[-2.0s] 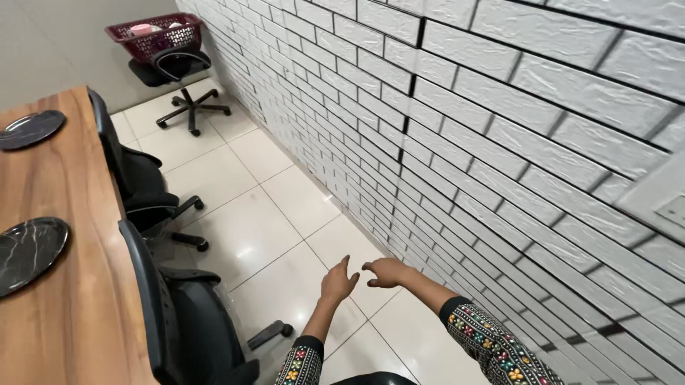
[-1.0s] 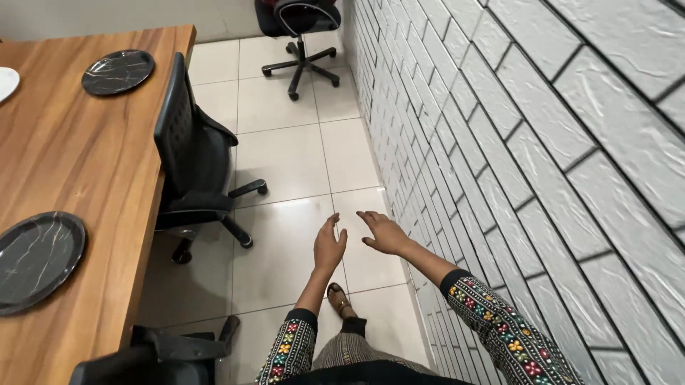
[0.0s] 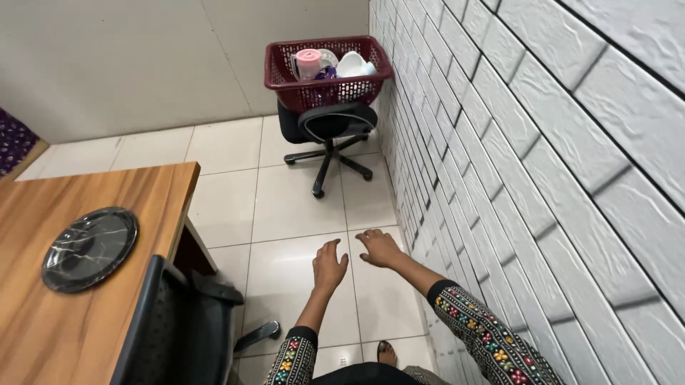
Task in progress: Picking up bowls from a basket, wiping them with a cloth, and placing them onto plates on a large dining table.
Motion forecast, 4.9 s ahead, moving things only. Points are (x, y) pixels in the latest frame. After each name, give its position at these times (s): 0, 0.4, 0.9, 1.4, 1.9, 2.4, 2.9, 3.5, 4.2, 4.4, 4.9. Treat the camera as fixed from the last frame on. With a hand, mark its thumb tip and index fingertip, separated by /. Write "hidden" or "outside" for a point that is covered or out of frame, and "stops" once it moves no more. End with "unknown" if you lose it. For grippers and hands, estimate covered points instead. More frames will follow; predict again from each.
purple floral cloth: (326, 74) (326, 74) (326, 74) (326, 74) (323, 73) (319, 91) (321, 73) (364, 68) (348, 69) (349, 45) (316, 9)
blue plastic bowl: hidden hidden (345, 67) (345, 67) (345, 67) (345, 67) (337, 70) (328, 73) (327, 92) (326, 81) (324, 43)
left hand: (346, 256)/(338, 240) (342, 186)/(334, 173) (331, 120)/(327, 109) (317, 71)/(316, 58) (317, 71)/(311, 60) (323, 99)/(315, 87) (310, 64)/(314, 61) (328, 82)/(320, 64) (325, 91)/(320, 91) (324, 79)/(323, 82) (324, 50)/(329, 48)
right hand: (362, 258)/(357, 236) (362, 180)/(359, 163) (338, 123)/(338, 113) (329, 78)/(327, 70) (334, 89)/(334, 88) (317, 82)/(316, 80) (336, 76)/(326, 82) (362, 64)/(377, 57) (349, 70)/(360, 57) (349, 49)/(352, 42) (318, 19)/(323, 13)

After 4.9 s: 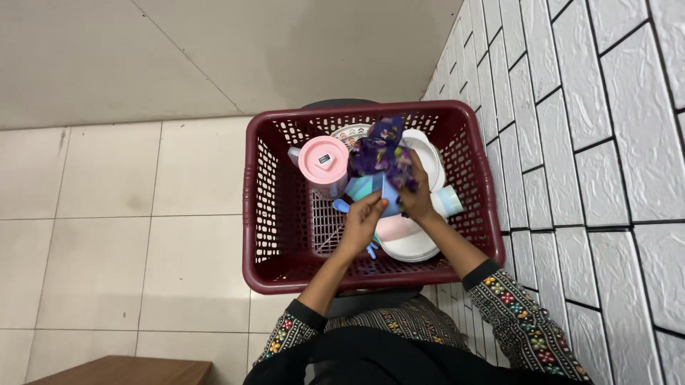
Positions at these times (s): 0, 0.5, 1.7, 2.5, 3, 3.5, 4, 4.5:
purple floral cloth: (382, 153) (400, 198) (379, 185) (393, 182) (385, 186) (368, 179) (376, 193) (382, 183)
blue plastic bowl: (387, 196) (373, 183) (359, 178) (371, 170) (367, 169) (345, 187) (357, 182) (355, 177)
left hand: (386, 203)/(392, 193) (377, 219)/(389, 199) (346, 169)/(348, 157) (354, 176)/(358, 180) (358, 179)/(364, 193) (338, 165)/(358, 173) (357, 178)/(347, 161) (360, 184)/(343, 157)
right hand: (387, 189)/(394, 154) (405, 172)/(385, 175) (366, 220)/(355, 203) (368, 190)/(372, 172) (361, 202)/(363, 192) (375, 213)/(368, 204) (368, 206)/(372, 193) (379, 178)/(375, 172)

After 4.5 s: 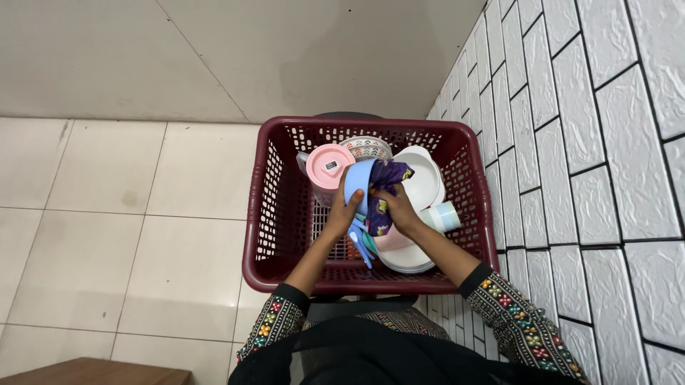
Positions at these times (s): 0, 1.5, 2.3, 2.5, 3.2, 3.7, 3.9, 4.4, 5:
purple floral cloth: (384, 192) (384, 270) stops
blue plastic bowl: (359, 185) (335, 205) outside outside outside outside outside outside outside
left hand: (362, 193)/(348, 166) (297, 199)/(332, 189) outside/(199, 352) outside outside outside outside outside outside
right hand: (381, 188)/(378, 182) (373, 180)/(363, 173) (210, 334)/(200, 327) outside outside outside outside outside outside

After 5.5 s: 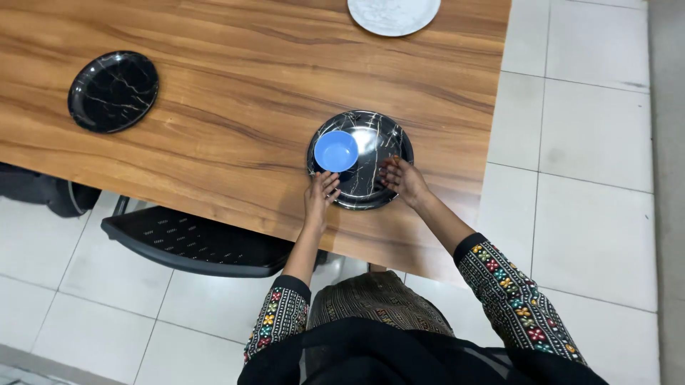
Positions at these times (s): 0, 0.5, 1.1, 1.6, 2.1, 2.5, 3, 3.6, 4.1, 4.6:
left hand: (316, 172)/(328, 171) (396, 234)/(407, 237) outside outside outside outside outside outside outside outside
right hand: (397, 157)/(384, 160) (467, 248)/(454, 241) outside outside outside outside outside outside outside outside

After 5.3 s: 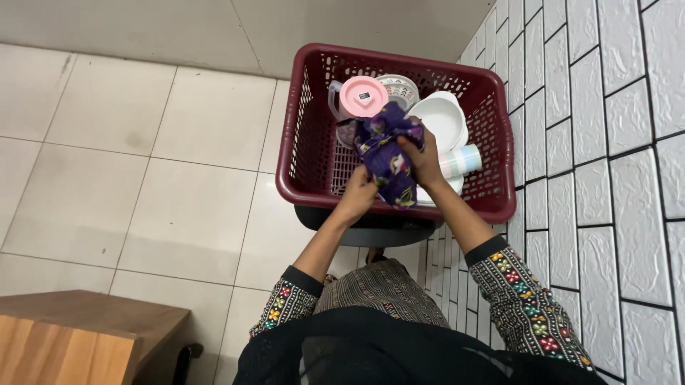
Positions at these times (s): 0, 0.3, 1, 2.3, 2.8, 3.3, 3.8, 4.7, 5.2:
purple floral cloth: (387, 153) (384, 163) (381, 181) (392, 169) (383, 156) (342, 203) (359, 176) (352, 179) (345, 185)
blue plastic bowl: (366, 150) (358, 159) (341, 184) (357, 182) (346, 184) (331, 187) (340, 171) (331, 168) (324, 174)
left hand: (381, 177)/(382, 162) (374, 186)/(384, 172) (370, 217)/(360, 188) (367, 205)/(347, 162) (331, 189)/(339, 166) (309, 169)/(341, 177) (323, 180)/(330, 145) (331, 187)/(317, 142) (300, 162)/(334, 165)
right hand: (398, 143)/(397, 127) (396, 134)/(382, 141) (365, 175)/(361, 149) (391, 158)/(374, 156) (383, 158)/(370, 151) (331, 235)/(331, 194) (336, 213)/(341, 190) (355, 162)/(360, 149) (343, 224)/(333, 191)

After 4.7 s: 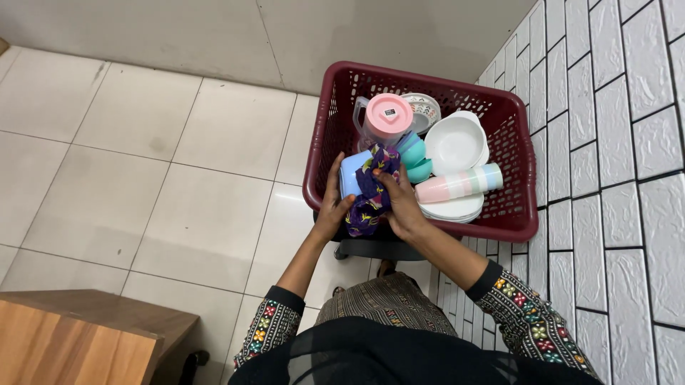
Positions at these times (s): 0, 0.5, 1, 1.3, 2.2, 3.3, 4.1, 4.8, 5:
purple floral cloth: (374, 190) (366, 197) (366, 204) (367, 171) (361, 195) (354, 192) (395, 195) (454, 148) (434, 169)
blue plastic bowl: (355, 178) (347, 185) (353, 195) (344, 182) (344, 191) (347, 160) (357, 179) (384, 186) (391, 184)
left hand: (354, 196)/(341, 154) (324, 173)/(355, 177) (337, 187)/(344, 171) (323, 181)/(357, 185) (328, 191)/(350, 189) (334, 189)/(344, 183) (365, 212)/(372, 202) (382, 213)/(387, 204) (387, 211)/(394, 206)
right hand: (378, 174)/(382, 162) (362, 235)/(354, 202) (373, 222)/(350, 206) (369, 207)/(349, 202) (364, 207)/(352, 184) (346, 224)/(345, 192) (392, 178)/(380, 185) (450, 162)/(455, 147) (442, 179)/(457, 156)

